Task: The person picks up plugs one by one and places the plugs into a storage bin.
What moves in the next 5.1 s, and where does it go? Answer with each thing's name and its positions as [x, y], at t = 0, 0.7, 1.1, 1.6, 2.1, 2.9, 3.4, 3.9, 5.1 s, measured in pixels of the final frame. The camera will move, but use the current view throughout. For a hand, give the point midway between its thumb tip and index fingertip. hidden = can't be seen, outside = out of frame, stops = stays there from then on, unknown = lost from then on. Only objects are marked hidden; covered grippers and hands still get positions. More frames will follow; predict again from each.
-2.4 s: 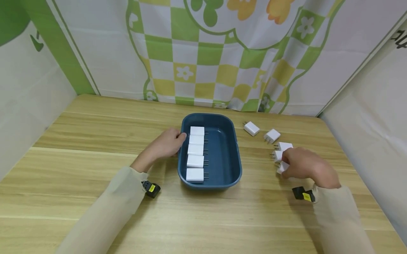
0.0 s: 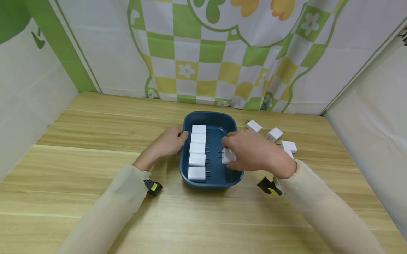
white plug adapter: [229, 156] [222, 167] [221, 172] [220, 174] stops
right hand: [220, 158] [214, 167] [215, 171] [216, 173] [214, 172] [212, 173] [210, 173] [212, 168] [254, 145]

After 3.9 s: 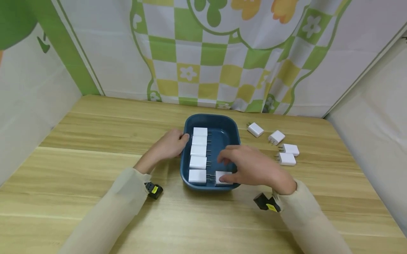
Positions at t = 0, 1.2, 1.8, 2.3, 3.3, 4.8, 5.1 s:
white plug adapter: [287, 159] [287, 159] [287, 159] [287, 159] [285, 160] [283, 160] [280, 155]
right hand: [213, 171] [255, 148] [268, 152] [272, 155] [274, 165] [272, 161] [271, 156]

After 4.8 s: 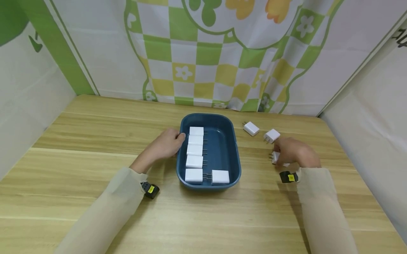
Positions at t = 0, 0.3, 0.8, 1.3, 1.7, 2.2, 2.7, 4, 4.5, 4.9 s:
white plug adapter: [278, 158] [275, 153] [271, 143] [264, 138] [248, 140] [236, 145] [226, 148] [218, 159] stops
right hand: [267, 160] [266, 154] [258, 145] [250, 138] [235, 141] [225, 146] [216, 149] [209, 160] stops

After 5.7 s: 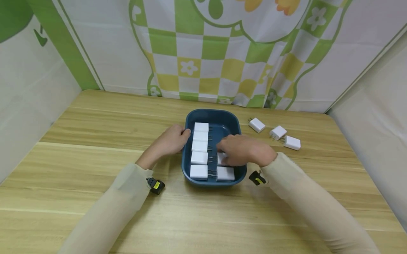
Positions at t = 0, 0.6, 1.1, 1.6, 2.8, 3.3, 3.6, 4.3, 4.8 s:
right hand: [214, 158] [215, 157] [214, 153] [216, 150] [251, 132] [272, 132] [277, 135] [279, 140] [278, 141]

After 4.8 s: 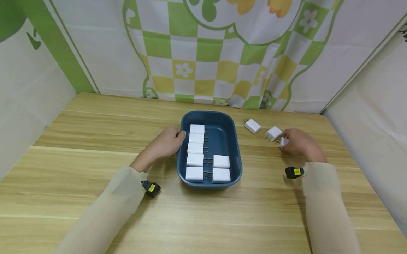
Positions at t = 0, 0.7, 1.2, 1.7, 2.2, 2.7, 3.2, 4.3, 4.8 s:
white plug adapter: [284, 143] [283, 143] [285, 143] [283, 134] [275, 131] [262, 134] [247, 139] [221, 140] [219, 143]
right hand: [273, 142] [272, 143] [273, 143] [272, 135] [262, 132] [249, 134] [234, 139] [211, 143] [211, 145]

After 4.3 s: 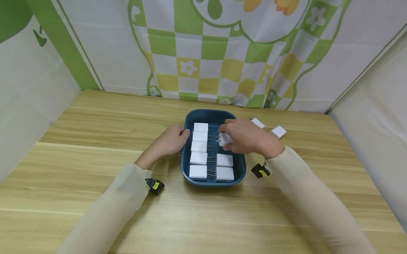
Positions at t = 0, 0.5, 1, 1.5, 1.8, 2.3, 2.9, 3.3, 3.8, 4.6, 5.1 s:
white plug adapter: [225, 140] [223, 142] [222, 144] [222, 145] [221, 146] [221, 147] [222, 149] stops
right hand: [215, 141] [214, 143] [213, 144] [213, 145] [213, 146] [212, 147] [216, 148] [214, 147] [214, 148] [214, 142] [225, 140]

